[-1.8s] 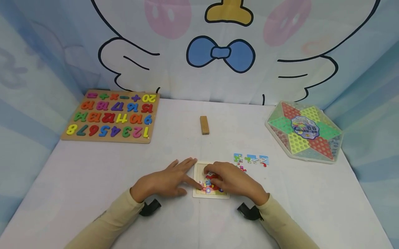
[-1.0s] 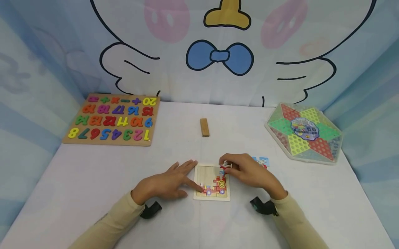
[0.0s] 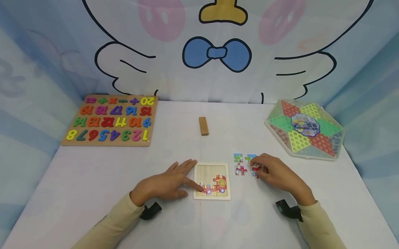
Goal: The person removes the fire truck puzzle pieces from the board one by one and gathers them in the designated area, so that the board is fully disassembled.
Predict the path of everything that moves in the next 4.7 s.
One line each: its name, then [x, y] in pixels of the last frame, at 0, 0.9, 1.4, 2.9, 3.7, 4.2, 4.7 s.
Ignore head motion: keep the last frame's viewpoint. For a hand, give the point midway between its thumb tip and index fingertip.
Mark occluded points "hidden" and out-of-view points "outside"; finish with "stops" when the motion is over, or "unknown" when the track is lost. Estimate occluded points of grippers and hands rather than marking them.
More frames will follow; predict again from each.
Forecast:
right hand: [253, 169] [253, 168] [252, 168] [234, 168] [220, 180] stops

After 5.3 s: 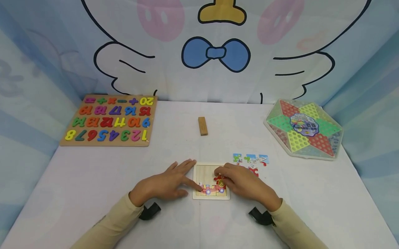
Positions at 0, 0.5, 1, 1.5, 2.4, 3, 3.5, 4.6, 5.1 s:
red puzzle piece with yellow hose reel: [219, 180] [221, 178] [258, 161] [267, 171] stops
right hand: [219, 178] [221, 178] [256, 163] [265, 171] [263, 170] [263, 171] [265, 162] [202, 190] [202, 189]

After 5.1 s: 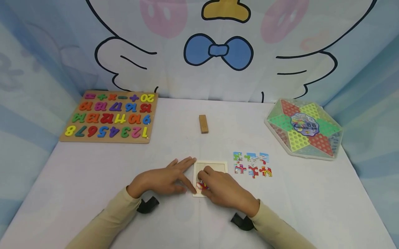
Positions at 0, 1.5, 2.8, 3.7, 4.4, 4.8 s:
corner puzzle piece with truck front bumper: [202, 187] [199, 187] [243, 180] stops
right hand: [202, 187] [197, 185] [239, 179] stops

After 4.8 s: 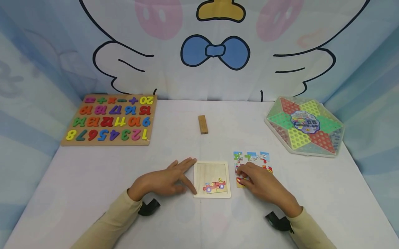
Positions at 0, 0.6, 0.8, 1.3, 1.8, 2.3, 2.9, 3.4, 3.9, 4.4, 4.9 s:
red edge puzzle piece with blue wheel: [210, 188] [210, 188] [210, 188] [209, 189] [209, 189] [210, 189] [210, 189] [210, 190] [233, 167] [257, 180] [255, 183]
right hand: [239, 178] [241, 168] [235, 161] [210, 183] [210, 188] [209, 187] [210, 188] [210, 188] [232, 169] [256, 179] [253, 183]

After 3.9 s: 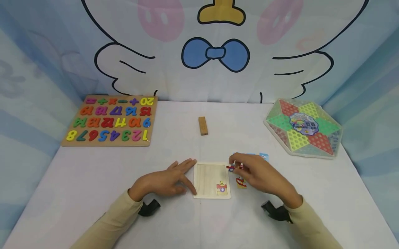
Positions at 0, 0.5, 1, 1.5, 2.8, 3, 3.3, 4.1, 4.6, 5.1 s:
red edge puzzle piece with blue wheel: [233, 167] [257, 180] [255, 184] stops
right hand: [231, 170] [255, 180] [252, 183] [252, 183] [253, 176] [247, 168] [223, 171] [221, 187] [220, 188] [218, 189]

